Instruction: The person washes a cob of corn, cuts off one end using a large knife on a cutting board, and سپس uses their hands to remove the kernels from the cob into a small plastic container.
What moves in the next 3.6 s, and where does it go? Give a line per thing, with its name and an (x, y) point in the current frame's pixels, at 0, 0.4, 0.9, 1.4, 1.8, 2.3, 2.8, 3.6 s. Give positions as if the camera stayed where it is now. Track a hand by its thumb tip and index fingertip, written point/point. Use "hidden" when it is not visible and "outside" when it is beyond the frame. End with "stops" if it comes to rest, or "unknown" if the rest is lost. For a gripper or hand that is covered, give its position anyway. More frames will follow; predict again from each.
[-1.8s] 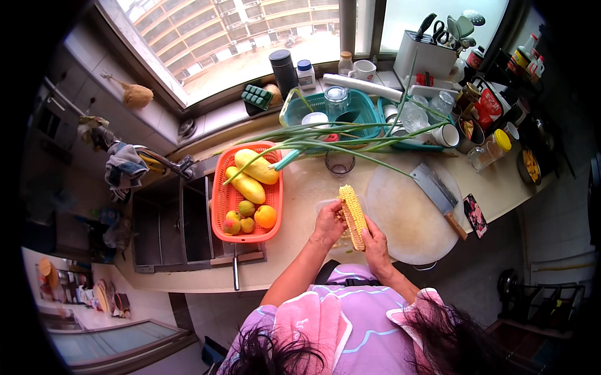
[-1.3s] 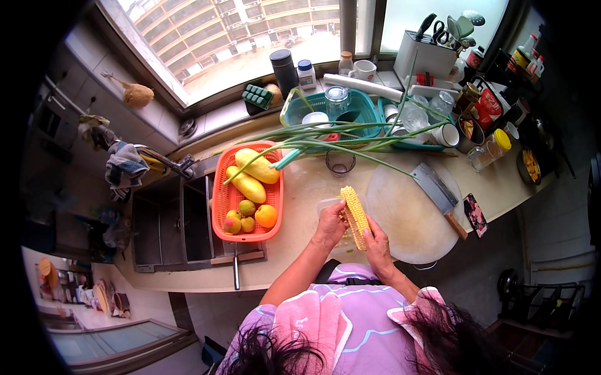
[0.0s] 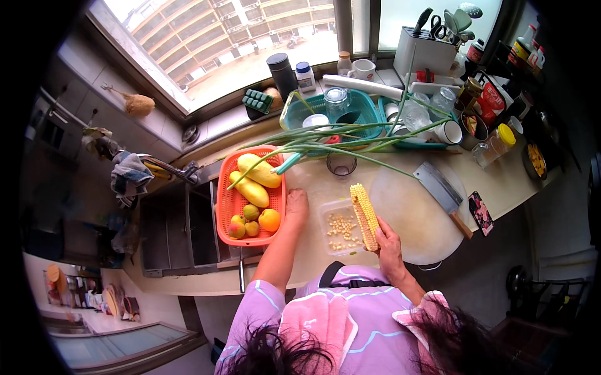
yellow corn cob: (365, 217) (367, 217) (366, 217) (349, 219) (337, 220) (338, 223) stops
left hand: (299, 197)/(300, 195) (302, 209)/(304, 199) (306, 207)/(307, 203) (348, 212)/(353, 205) (343, 212)/(341, 200) (345, 216)/(340, 203) (347, 214)/(341, 205) (351, 216)/(342, 204)
right hand: (378, 228)/(375, 216) (379, 226)/(373, 216) (379, 227)/(374, 217) (364, 227)/(354, 219) (339, 203)/(338, 189) (341, 205)/(336, 194) (343, 203)/(341, 192) (343, 201)/(341, 193)

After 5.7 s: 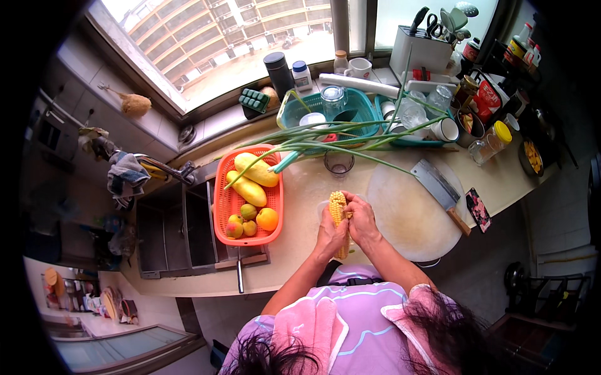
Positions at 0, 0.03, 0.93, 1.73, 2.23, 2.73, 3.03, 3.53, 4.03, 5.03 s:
left hand: (345, 219)/(337, 202) (345, 219)/(337, 202) (344, 218)/(334, 203) (346, 221)/(334, 201) (346, 220)/(334, 201) (346, 220)/(334, 200) (346, 218)/(340, 200) (346, 220)/(338, 201) (346, 221)/(337, 201) (335, 208)/(337, 198)
right hand: (344, 208)/(338, 193) (344, 209)/(338, 194) (343, 204)/(337, 193) (344, 204)/(338, 195) (347, 200)/(341, 193) (346, 200)/(340, 193) (349, 201)/(343, 192) (348, 199)/(342, 192) (346, 200)/(341, 192) (347, 206)/(337, 205)

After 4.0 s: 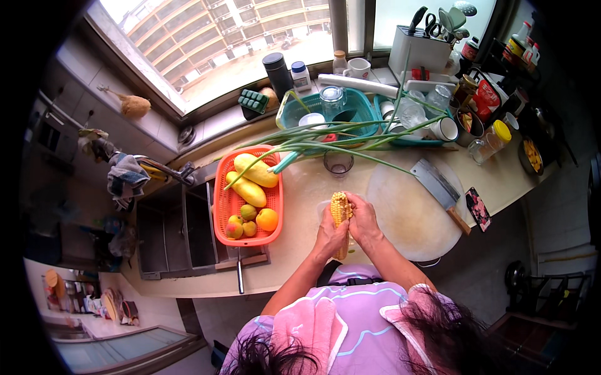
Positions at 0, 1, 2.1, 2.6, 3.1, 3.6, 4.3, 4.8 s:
yellow corn cob: (341, 225) (337, 216) (349, 211) (352, 212) (354, 213) (356, 215) (352, 213) (351, 212)
left hand: (346, 221)/(337, 201) (336, 208)/(337, 198) (327, 189)/(337, 179) (334, 187)/(338, 177) (342, 195)/(347, 187) (346, 203)/(349, 191) (339, 204)/(341, 192) (341, 210)/(340, 198)
right hand: (346, 200)/(342, 192) (347, 206)/(337, 205) (353, 214)/(356, 210) (354, 215)/(357, 209) (356, 216)/(359, 210) (358, 218)/(362, 216) (353, 214)/(356, 209) (353, 212)/(355, 208)

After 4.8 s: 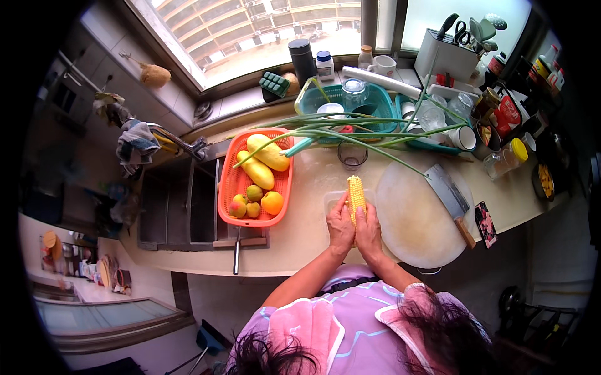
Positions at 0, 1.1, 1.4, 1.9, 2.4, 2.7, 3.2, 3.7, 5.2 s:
yellow corn cob: (358, 207) (359, 203) (361, 201) (362, 205) (366, 197) (367, 200) (367, 199) (371, 194) (344, 222)
left hand: (348, 204)/(349, 192) (352, 208)/(349, 196) (351, 209)/(352, 196) (346, 211)/(351, 201) (362, 214)/(355, 207) (355, 216)/(356, 212) (351, 213)/(354, 209) (317, 191)/(346, 192) (334, 205)/(350, 214)
right hand: (360, 208)/(362, 204) (364, 201)/(360, 201) (366, 200)/(363, 200) (366, 201)/(364, 203) (372, 195)/(369, 196) (369, 197)/(368, 198) (372, 196)/(366, 198) (380, 190)/(368, 193) (352, 187)/(346, 186)

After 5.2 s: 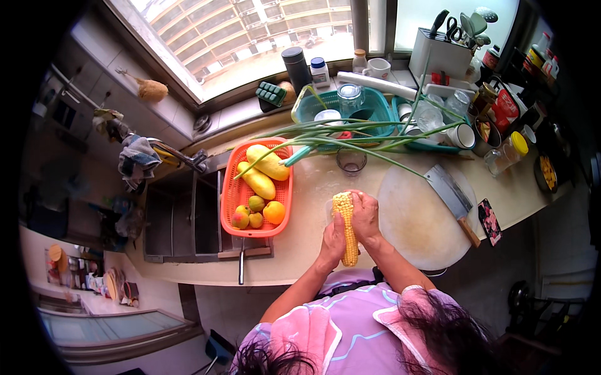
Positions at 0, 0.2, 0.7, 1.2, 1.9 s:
yellow corn cob: (347, 228) (348, 228) (348, 230) (333, 233) (342, 227)
left hand: (335, 212)/(353, 219) (335, 212)/(356, 221) (339, 208)/(334, 212) (324, 201)/(331, 207) (320, 196)/(332, 196)
right hand: (352, 192)/(347, 191) (357, 195)/(347, 192) (354, 202)/(350, 197) (390, 205)/(391, 199) (363, 208)/(362, 201)

